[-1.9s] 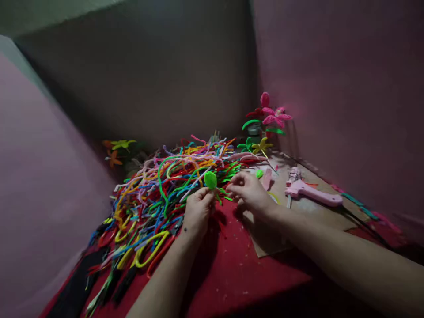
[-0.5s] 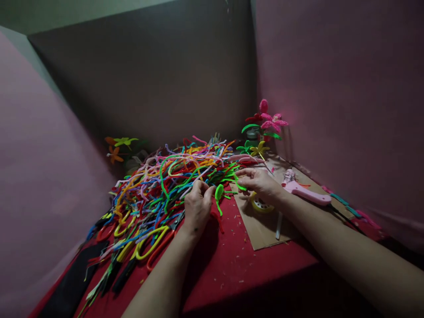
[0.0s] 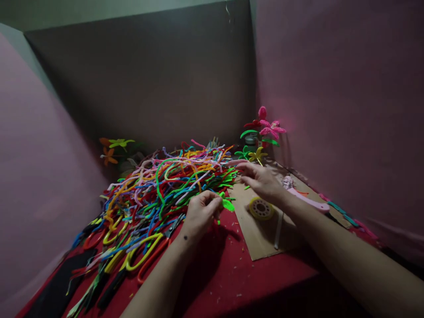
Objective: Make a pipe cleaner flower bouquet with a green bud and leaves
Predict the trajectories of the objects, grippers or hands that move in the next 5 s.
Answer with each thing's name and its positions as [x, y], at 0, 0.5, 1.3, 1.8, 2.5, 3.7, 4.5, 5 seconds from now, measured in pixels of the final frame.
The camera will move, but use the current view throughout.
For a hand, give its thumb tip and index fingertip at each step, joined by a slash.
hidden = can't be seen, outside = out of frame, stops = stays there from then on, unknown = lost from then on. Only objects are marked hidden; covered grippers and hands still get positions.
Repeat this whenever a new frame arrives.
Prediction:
green pipe cleaner stem with leaves: [226, 203] [218, 199] [221, 198] [223, 205] [217, 202] [219, 204] stops
small green pipe cleaner leaf: hidden hidden [219, 182] [225, 182] [227, 194] [222, 185] [223, 190] [224, 191]
left hand: [222, 199]/[222, 204] [216, 194]/[210, 192] [223, 197]/[219, 200] [218, 192]/[217, 198] [220, 194]/[214, 200] [217, 192]/[212, 198] [223, 195]/[216, 199] [225, 197]/[223, 198]
right hand: [242, 180]/[233, 172] [241, 178]/[236, 177] [220, 190]/[221, 191] [226, 181]/[229, 189] [221, 187]/[226, 189] [223, 197]/[220, 186] [221, 201]/[219, 183] [221, 202]/[220, 189]

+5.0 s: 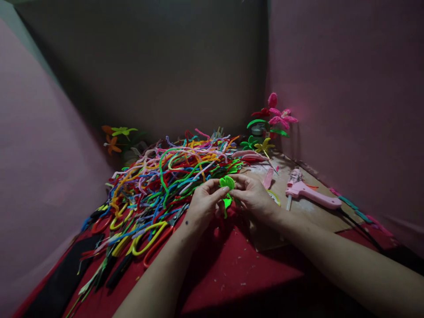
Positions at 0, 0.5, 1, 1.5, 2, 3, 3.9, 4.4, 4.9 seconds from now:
small green pipe cleaner leaf: [230, 182] [228, 185] [228, 189] [231, 184] [230, 186] [230, 181] [245, 166] [250, 174] [250, 174]
pink hot glue gun: [304, 190] [304, 190] [304, 190] [304, 190] [304, 190] [304, 190] [304, 190] [300, 186] [307, 168]
left hand: [231, 188]/[228, 189] [231, 189]/[228, 194] [227, 187]/[226, 189] [222, 181]/[221, 184] [223, 186]/[220, 189] [228, 186]/[226, 189] [223, 187]/[220, 187] [228, 190]/[226, 190] [225, 187]/[223, 188]
right hand: [226, 193]/[225, 179] [225, 197]/[228, 186] [227, 201]/[224, 195] [228, 193]/[230, 197] [229, 195]/[229, 198] [226, 194]/[226, 198] [251, 172]/[247, 167] [309, 190]/[306, 173] [308, 188]/[306, 174]

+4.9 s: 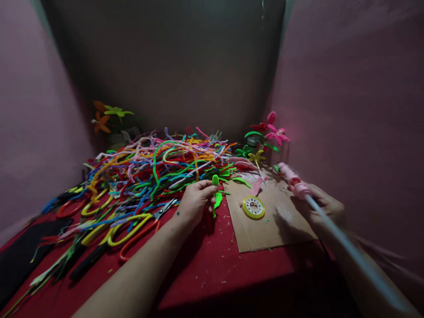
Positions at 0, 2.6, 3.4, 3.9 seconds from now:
pink hot glue gun: [294, 182] hidden [246, 182] [245, 182]
left hand: [220, 187]/[217, 188] [214, 186]/[211, 191] stops

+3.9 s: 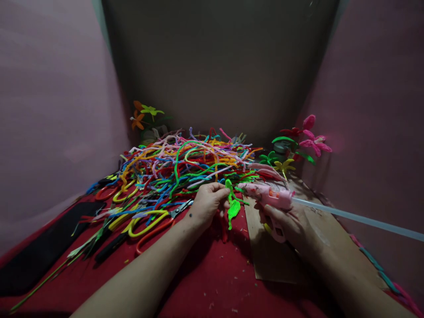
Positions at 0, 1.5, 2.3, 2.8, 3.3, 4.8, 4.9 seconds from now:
right hand: [265, 207]/[265, 222] [262, 206]/[260, 211] [263, 207]/[266, 220] [262, 208]/[260, 215] [261, 207]/[258, 212] [261, 210]/[259, 215] [261, 210]/[257, 212]

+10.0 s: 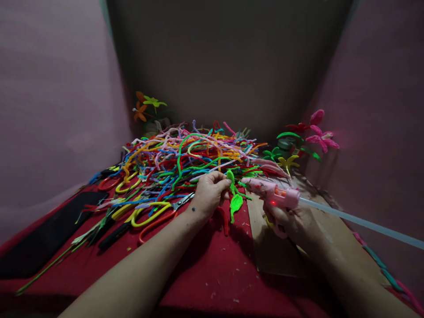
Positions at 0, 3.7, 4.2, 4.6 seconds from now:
pink hot glue gun: [277, 193] [324, 206] [328, 225] [328, 225]
right hand: [267, 205]/[270, 215] [316, 220]/[314, 209] [314, 198]/[307, 196] unknown

